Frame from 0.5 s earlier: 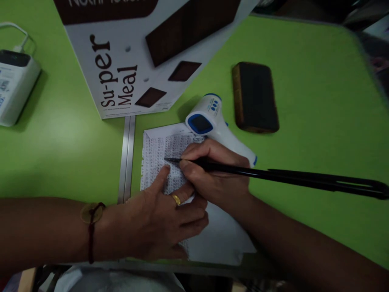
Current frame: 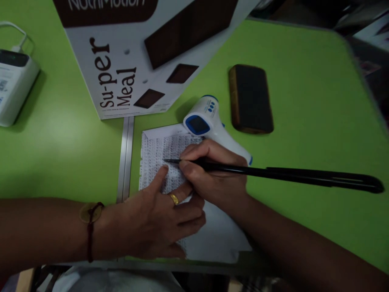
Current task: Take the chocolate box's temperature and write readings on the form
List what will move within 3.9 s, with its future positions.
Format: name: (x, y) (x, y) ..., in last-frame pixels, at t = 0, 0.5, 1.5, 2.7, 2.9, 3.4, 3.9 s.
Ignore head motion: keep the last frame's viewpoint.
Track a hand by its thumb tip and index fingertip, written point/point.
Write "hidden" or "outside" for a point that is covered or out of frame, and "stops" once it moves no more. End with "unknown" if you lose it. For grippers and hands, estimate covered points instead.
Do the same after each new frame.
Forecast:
black pen: (255, 172) (262, 173) (264, 173) (261, 174) (258, 175) (261, 175) (261, 176)
right hand: (182, 162)/(187, 170) (183, 162)/(190, 170) (188, 162)/(194, 169) (183, 164)/(188, 171) stops

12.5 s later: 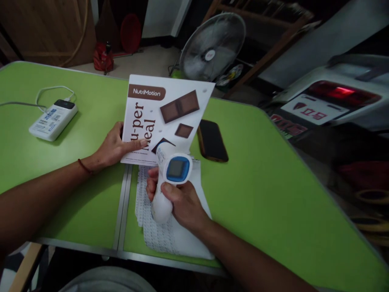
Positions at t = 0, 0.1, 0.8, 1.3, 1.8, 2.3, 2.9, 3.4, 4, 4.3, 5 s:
right hand: (156, 181)/(148, 177) (155, 181)/(149, 178) (155, 183)/(153, 186) (155, 183)/(155, 190) (153, 184)/(154, 188) (152, 184)/(155, 186) (153, 184)/(155, 188) (152, 185)/(155, 187) (155, 184)/(151, 183) (155, 186)/(149, 180) (155, 186)/(150, 180)

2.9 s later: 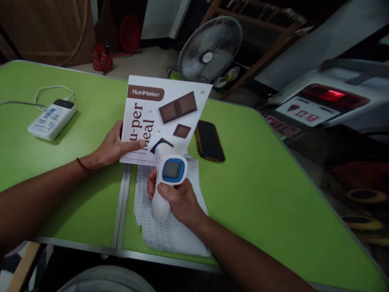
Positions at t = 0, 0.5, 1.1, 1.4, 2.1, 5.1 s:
white and blue infrared thermometer: (166, 176) (166, 176) (168, 176) (166, 178) (166, 179) (178, 153)
white Super Meal chocolate box: (163, 118) (164, 119) (164, 118) (164, 121) (164, 123) (159, 110)
left hand: (149, 145)/(139, 129) (149, 145)/(139, 128) (148, 146)/(140, 128) (150, 146)/(143, 130) (150, 147)/(142, 131) (134, 142)/(132, 113)
right hand: (151, 183)/(153, 187) (151, 184)/(154, 186) (153, 183)/(150, 182) (154, 185)/(148, 179) (153, 184)/(148, 179) (167, 167)/(177, 144)

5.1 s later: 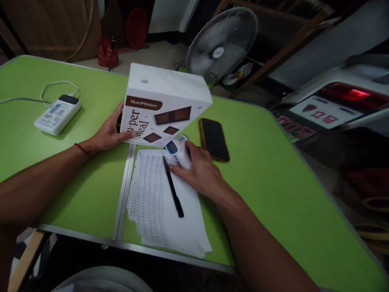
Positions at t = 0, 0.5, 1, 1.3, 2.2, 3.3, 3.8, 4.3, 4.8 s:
black pen: (173, 187) (173, 187) (173, 187) (173, 187) (199, 180) (205, 176) stops
right hand: (169, 165)/(181, 142) (170, 165)/(182, 143) (170, 164)/(182, 144) (174, 163)/(175, 152) (185, 165)/(194, 149) (167, 168)/(169, 174) stops

